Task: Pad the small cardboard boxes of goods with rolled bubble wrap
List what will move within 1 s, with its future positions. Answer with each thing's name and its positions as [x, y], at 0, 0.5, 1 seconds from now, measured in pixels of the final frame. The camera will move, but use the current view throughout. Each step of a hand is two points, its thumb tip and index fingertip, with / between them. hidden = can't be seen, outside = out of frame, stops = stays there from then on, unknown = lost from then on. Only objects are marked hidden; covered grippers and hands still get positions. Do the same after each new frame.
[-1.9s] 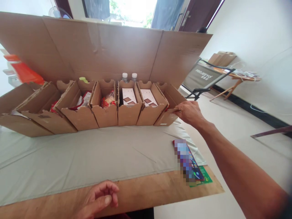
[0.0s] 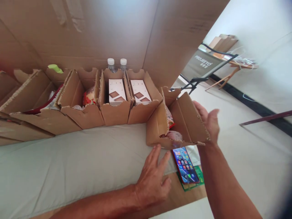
left hand: [168, 186]/[169, 155] [177, 180]/[179, 155] [157, 212]/[165, 186]
right hand: [225, 108]/[196, 107] [167, 115]/[177, 113] [179, 207]/[178, 210]

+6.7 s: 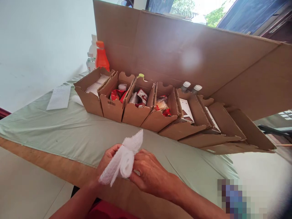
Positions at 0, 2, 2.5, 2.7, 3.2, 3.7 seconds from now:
bunch of bubble wrap: [122, 158] [105, 140] [32, 105] [61, 92] [60, 96] [60, 96]

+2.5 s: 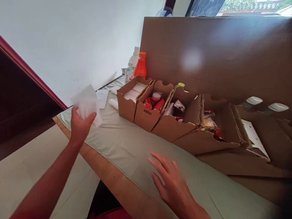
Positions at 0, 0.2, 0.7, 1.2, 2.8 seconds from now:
bunch of bubble wrap: [87, 106] [103, 97] [103, 102] stops
folded bubble wrap piece: hidden hidden [174, 111] [174, 111] [119, 150]
left hand: [98, 113]/[85, 104] [109, 101]/[100, 94] [108, 108]/[98, 98] [121, 154]/[120, 141] [110, 142]/[120, 141]
right hand: [156, 171]/[148, 161] [166, 186]/[158, 179] [223, 137]/[210, 134] [186, 111]/[178, 107] [165, 87]/[167, 86]

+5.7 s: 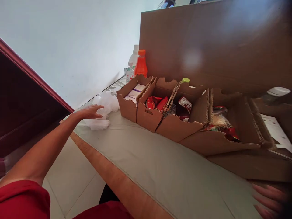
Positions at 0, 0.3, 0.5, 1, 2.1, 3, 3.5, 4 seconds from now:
left hand: [103, 114]/[104, 108] [108, 116]/[105, 108] [150, 158]/[152, 151] [201, 179]/[201, 167] outside outside outside outside

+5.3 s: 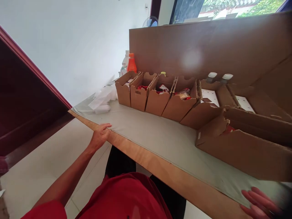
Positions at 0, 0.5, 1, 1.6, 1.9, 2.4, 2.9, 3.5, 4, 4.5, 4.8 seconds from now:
bubble wrap sheet: hidden [99, 103] [122, 112] [157, 137] [157, 136] [157, 136] [156, 135] [154, 146] [99, 82] [109, 92] [109, 92]
left hand: [109, 128]/[111, 125] [108, 101]/[106, 98] [110, 113]/[114, 111] [150, 142]/[154, 133] [119, 118]/[119, 116] [125, 117]/[125, 115] [155, 134]/[152, 124] [151, 147]/[158, 140] [96, 88]/[99, 85] [105, 110]/[106, 107] [107, 110]/[109, 108]

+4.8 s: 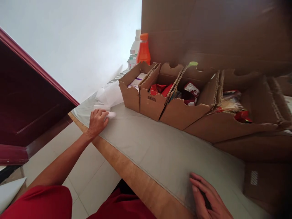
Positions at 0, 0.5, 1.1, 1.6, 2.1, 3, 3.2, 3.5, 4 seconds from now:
bubble wrap sheet: hidden [110, 96] [146, 172] [189, 190] [188, 180] [183, 181] [181, 181] [181, 178] [181, 181]
left hand: [108, 119]/[110, 116] [110, 96]/[107, 92] [137, 161]/[142, 143] [185, 203]/[181, 185] [172, 201]/[170, 182] [167, 201]/[177, 196] [169, 190]/[178, 187] [171, 193]/[178, 187] [168, 183]/[172, 173]
right hand: [195, 189]/[189, 182] [194, 188]/[188, 182] [179, 171]/[164, 153] [219, 205]/[222, 188] outside/[199, 208] [189, 211]/[180, 202] [196, 214]/[190, 202] [190, 208]/[182, 198] [188, 202]/[181, 193]

